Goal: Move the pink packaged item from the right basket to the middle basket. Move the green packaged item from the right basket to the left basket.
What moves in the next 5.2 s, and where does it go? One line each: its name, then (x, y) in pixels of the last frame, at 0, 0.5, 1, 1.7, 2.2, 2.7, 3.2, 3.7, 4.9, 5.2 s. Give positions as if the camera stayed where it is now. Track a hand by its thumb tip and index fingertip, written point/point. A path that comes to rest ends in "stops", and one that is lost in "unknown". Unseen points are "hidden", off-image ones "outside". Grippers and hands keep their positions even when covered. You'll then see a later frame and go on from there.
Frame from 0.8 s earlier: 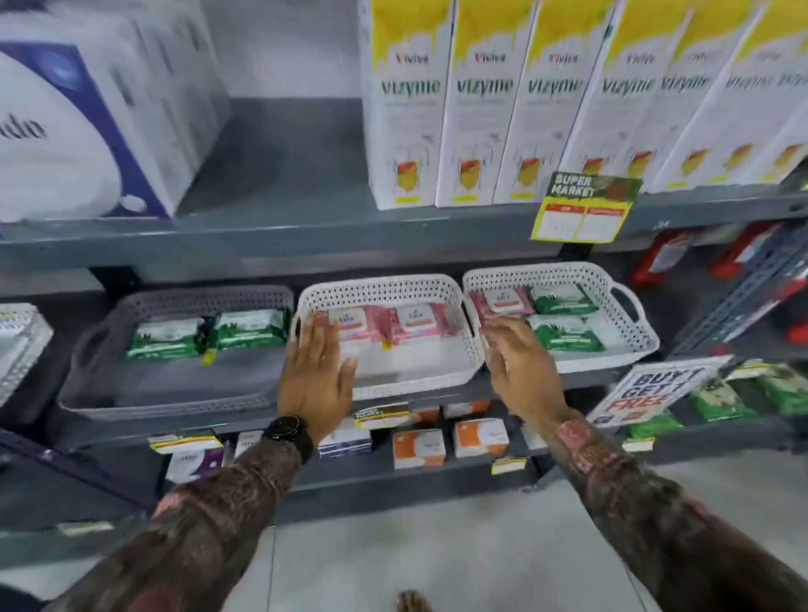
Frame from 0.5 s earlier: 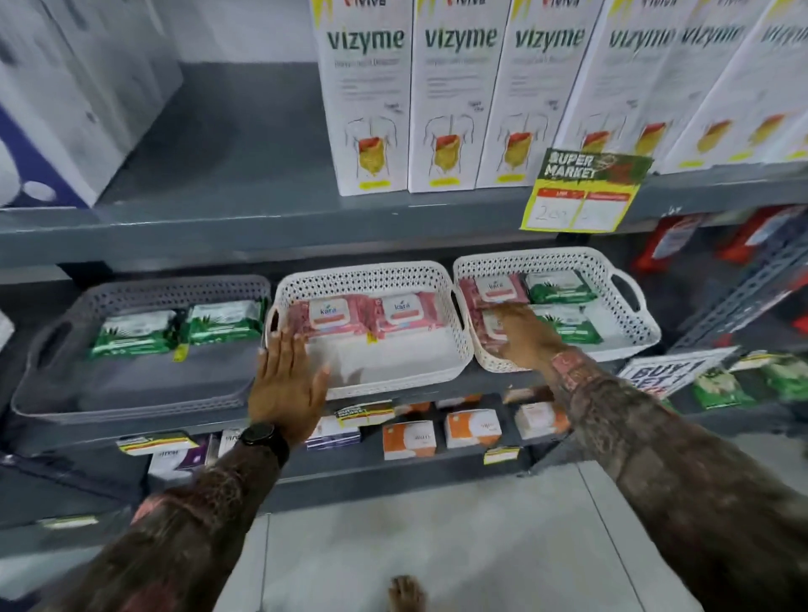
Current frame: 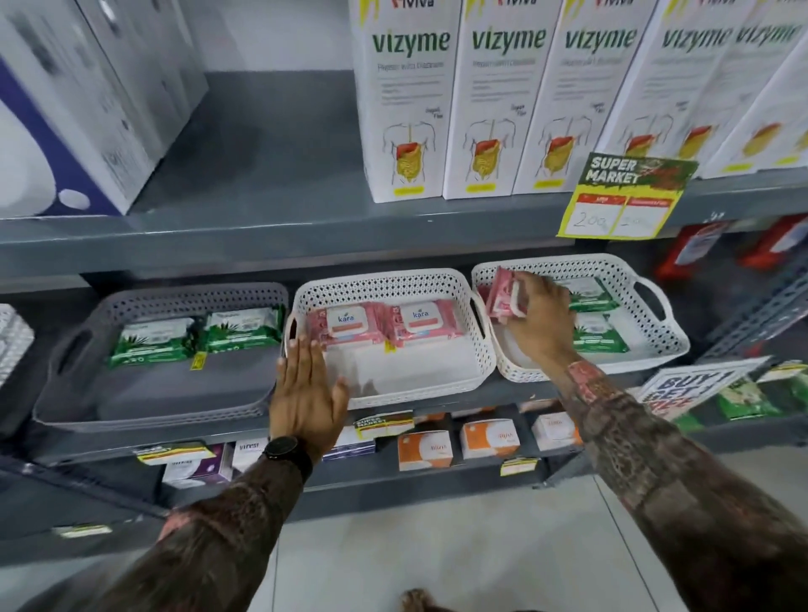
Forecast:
pink Kara wipes pack: (505, 295) (361, 357) stops
pink Kara wipes pack: (485, 294) (485, 294) (492, 302) (448, 282) (430, 342) (443, 344) stops
green wipes pack: (593, 334) (593, 334) (593, 334) (593, 334) (593, 334) (569, 328) (494, 279) (138, 347) (161, 365) (161, 365)
green wipes pack: (586, 294) (586, 294) (586, 294) (586, 294) (586, 294) (586, 294) (586, 294) (586, 294) (586, 294) (559, 298)
left hand: (338, 379)/(310, 346) (333, 382)/(308, 345) (335, 384)/(310, 345) (334, 385)/(312, 348) (336, 385)/(313, 345) (335, 385)/(313, 347) (339, 376)/(313, 339) (96, 409)/(57, 390) (436, 368)/(421, 330) (445, 369)/(426, 332)
right hand: (501, 320)/(513, 279) (378, 377)/(350, 328) (495, 302)/(498, 263) (463, 306)/(455, 263) (425, 348)/(421, 297) (577, 348)/(549, 306) (486, 303)/(492, 255) (148, 375)/(120, 319) (529, 313)/(541, 275) (565, 316)/(566, 267)

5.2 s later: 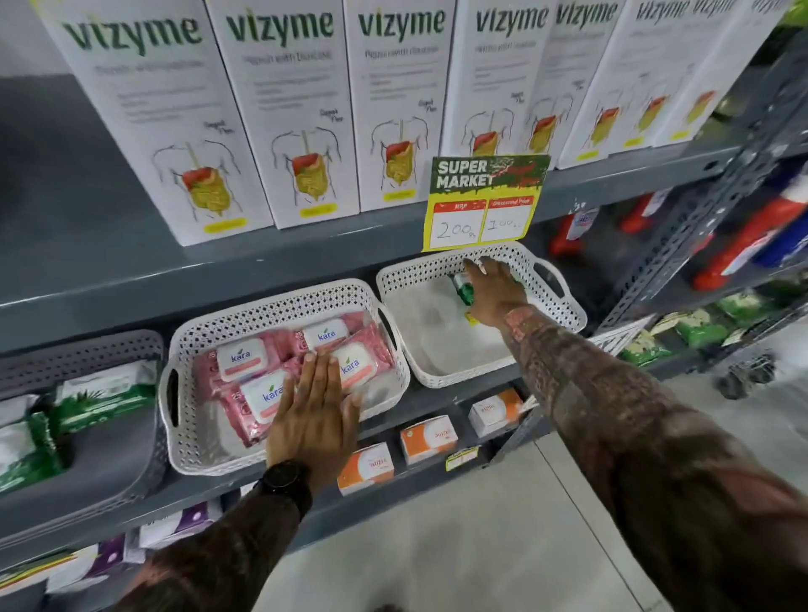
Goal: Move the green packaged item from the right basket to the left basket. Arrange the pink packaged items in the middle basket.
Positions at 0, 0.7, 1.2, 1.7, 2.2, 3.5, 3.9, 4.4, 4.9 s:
pink Kara wipes pack: (357, 361) (357, 361) (357, 361) (357, 361) (357, 361) (357, 361) (357, 361) (357, 361) (335, 375)
green wipes pack: (19, 452) (19, 452) (19, 452) (19, 452) (12, 450) (18, 489) (8, 498) outside outside
green wipes pack: (472, 286) (470, 299) (427, 279) (50, 411) (105, 433) (101, 464) (94, 470) (84, 466) (84, 466)
left hand: (354, 397)/(330, 357) (353, 396)/(329, 358) (319, 395)/(300, 350) outside outside outside outside (58, 395)/(79, 377) (286, 423)/(263, 373)
right hand: (474, 310)/(469, 259) (478, 316)/(464, 279) (425, 308)/(417, 263) (17, 460)/outside (83, 477)/(39, 400) (21, 447)/(75, 393) (18, 445)/(66, 385) (120, 411)/(112, 359) (357, 389)/(312, 349)

